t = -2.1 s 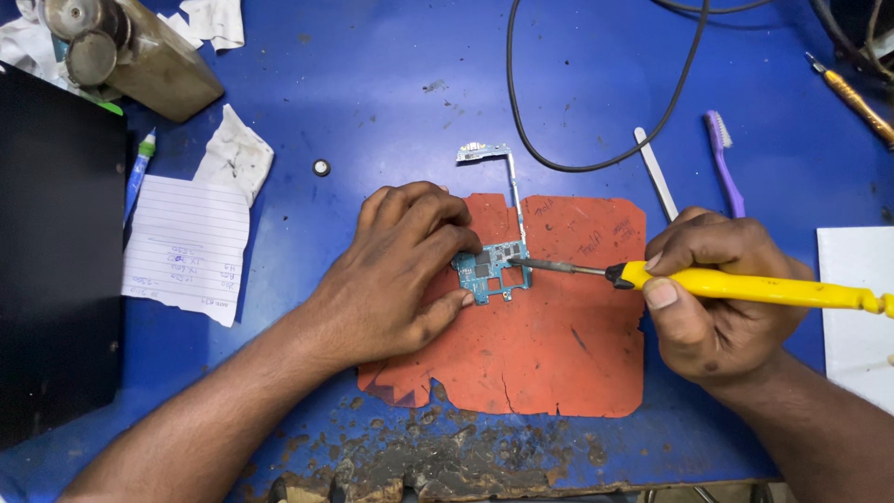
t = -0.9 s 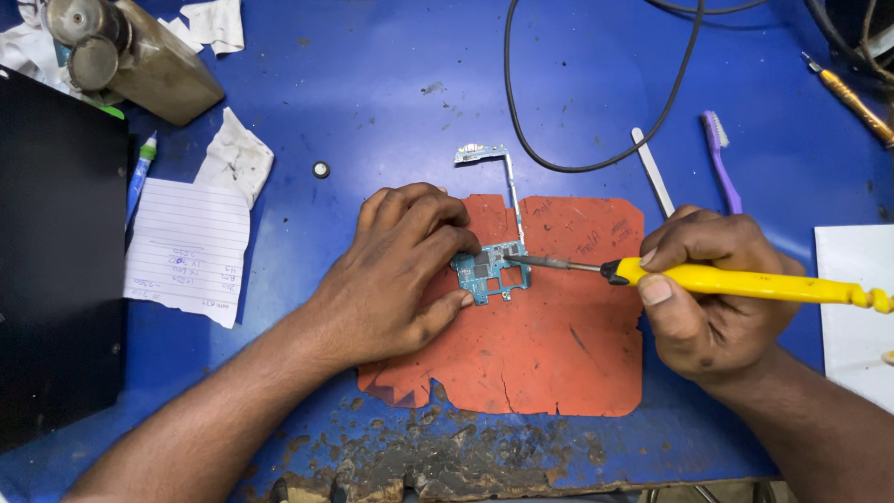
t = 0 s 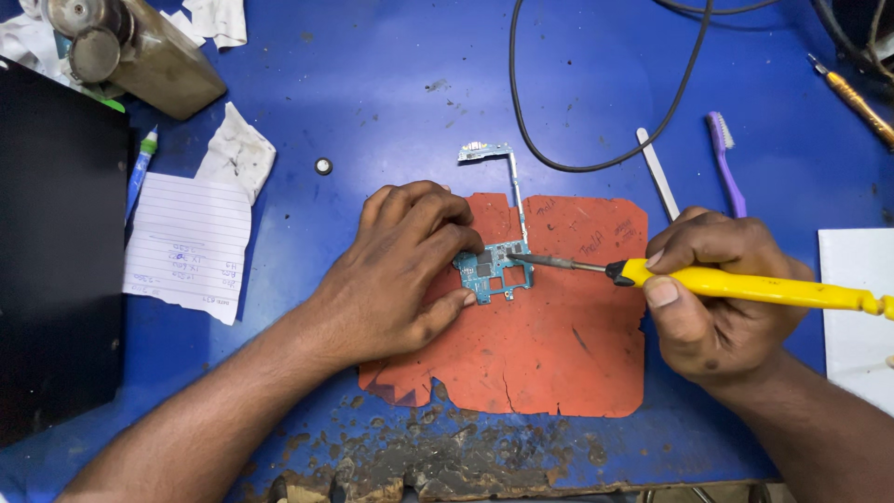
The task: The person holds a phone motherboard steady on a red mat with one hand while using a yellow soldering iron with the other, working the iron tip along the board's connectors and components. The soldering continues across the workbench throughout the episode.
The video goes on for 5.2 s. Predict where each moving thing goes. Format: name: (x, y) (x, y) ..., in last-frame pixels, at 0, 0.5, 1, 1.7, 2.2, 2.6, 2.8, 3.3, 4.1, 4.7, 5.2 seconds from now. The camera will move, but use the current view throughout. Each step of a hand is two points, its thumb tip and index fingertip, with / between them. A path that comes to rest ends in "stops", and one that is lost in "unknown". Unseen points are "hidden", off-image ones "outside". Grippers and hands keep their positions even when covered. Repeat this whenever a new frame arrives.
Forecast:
yellow soldering iron: (710, 281) (710, 284) (815, 249) hidden hidden hidden hidden (757, 272) (733, 286) (883, 155) (862, 171)
left hand: (463, 303)/(472, 247) (466, 305)/(473, 248) (466, 302)/(473, 245) (476, 298)/(479, 242) (476, 299)/(479, 242) (477, 300)/(479, 244) (476, 298)/(480, 241) (477, 299)/(481, 242) (474, 299)/(478, 241) (477, 298)/(481, 240) (484, 295)/(485, 240)
right hand: (655, 266)/(674, 258) (655, 269)/(674, 260) (777, 221)/(775, 214) outside outside outside outside/(862, 24) (762, 255)/(750, 254) (720, 267)/(711, 260) (841, 98)/(828, 113) outside

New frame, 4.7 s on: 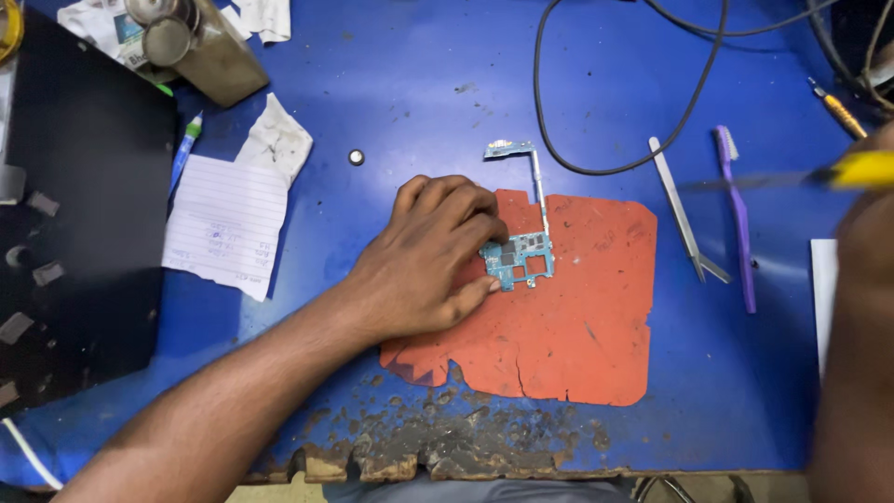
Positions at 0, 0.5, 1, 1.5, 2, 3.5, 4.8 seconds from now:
yellow soldering iron: (874, 170) (855, 185) (837, 199) (819, 212) (725, 280) (721, 282) (716, 288)
right hand: (838, 117)/(826, 131) (725, 7)/(744, 18) (737, 15)/(758, 17) (760, 195)/(783, 188) (673, 272)/(699, 257) (670, 271)/(696, 259) (659, 276)/(686, 265)

